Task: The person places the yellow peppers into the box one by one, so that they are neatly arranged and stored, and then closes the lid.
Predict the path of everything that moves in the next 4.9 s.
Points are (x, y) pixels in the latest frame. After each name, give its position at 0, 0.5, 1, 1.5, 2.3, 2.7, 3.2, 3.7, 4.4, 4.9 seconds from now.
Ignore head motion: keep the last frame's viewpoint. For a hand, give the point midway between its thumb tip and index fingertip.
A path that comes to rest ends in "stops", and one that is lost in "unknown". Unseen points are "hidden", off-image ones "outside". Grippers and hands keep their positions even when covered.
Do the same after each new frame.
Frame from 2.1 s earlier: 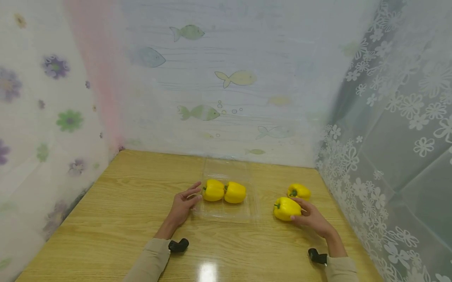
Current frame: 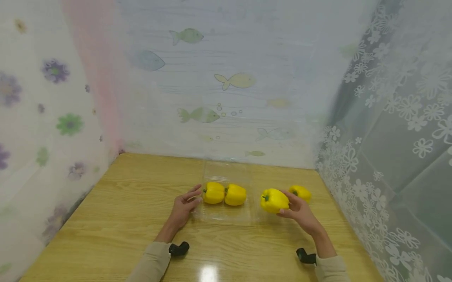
yellow bell pepper: (275, 201) (266, 201) (253, 199) (238, 202) (224, 203) (218, 203) stops
right hand: (277, 201) (267, 201) (255, 199) (239, 200) (224, 201) (219, 200) stops

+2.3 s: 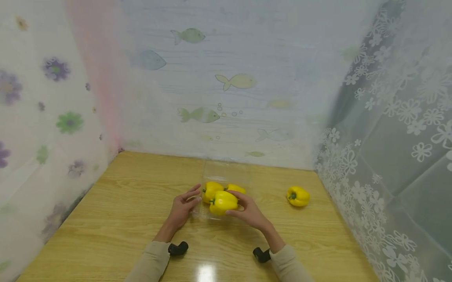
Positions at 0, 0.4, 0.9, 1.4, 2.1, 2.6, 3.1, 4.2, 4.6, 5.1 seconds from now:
yellow bell pepper: (223, 203) (218, 203) (216, 204) stops
right hand: (224, 201) (218, 200) (216, 201) stops

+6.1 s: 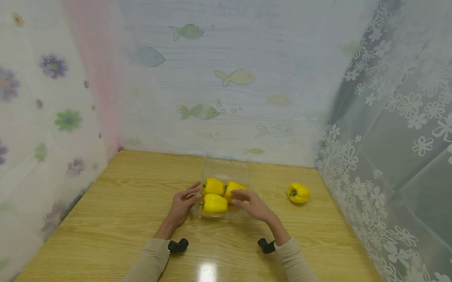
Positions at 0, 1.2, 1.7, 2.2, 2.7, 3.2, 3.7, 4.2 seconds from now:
yellow bell pepper: (299, 193) (299, 193) (297, 193) (294, 193) (292, 193) (287, 190) stops
right hand: (230, 197) (284, 169) (297, 179) (296, 187) (292, 190) (289, 189) (286, 185) (284, 186)

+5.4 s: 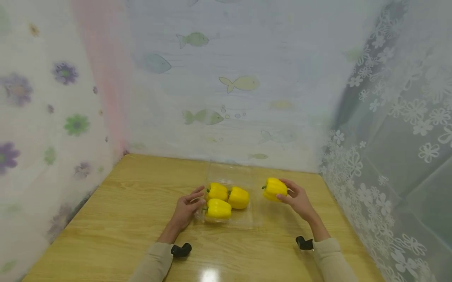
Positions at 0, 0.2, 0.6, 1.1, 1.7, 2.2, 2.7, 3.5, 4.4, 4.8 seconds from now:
yellow bell pepper: (275, 190) (271, 192) (264, 195) (255, 200) (251, 203) (245, 208) (243, 210) stops
right hand: (275, 187) (271, 190) (264, 194) (255, 197) (249, 200) (243, 203) (241, 205) stops

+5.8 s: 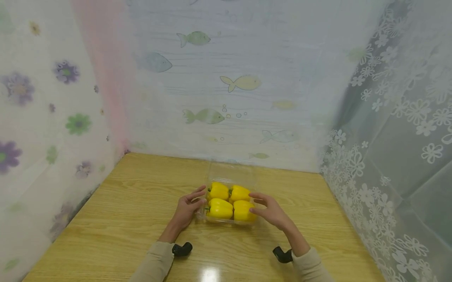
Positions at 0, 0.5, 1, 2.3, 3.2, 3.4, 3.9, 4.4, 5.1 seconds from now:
right hand: (247, 201) (253, 197) (262, 192) (259, 192) (254, 181) (254, 179) (254, 175) (255, 170) (258, 168)

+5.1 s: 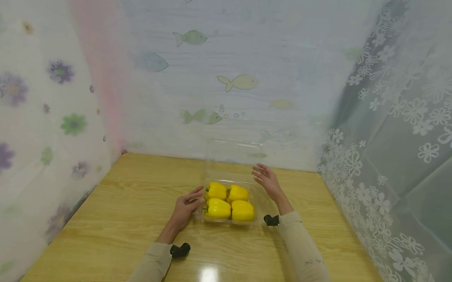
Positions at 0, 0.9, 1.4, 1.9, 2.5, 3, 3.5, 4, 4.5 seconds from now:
clear plastic box with hinged lid: (230, 193) (230, 195) (229, 196) (230, 198) (229, 200) stops
right hand: (256, 168) (257, 170) (258, 171) (256, 177) (257, 187) (257, 195) (257, 204) (256, 211) (255, 213)

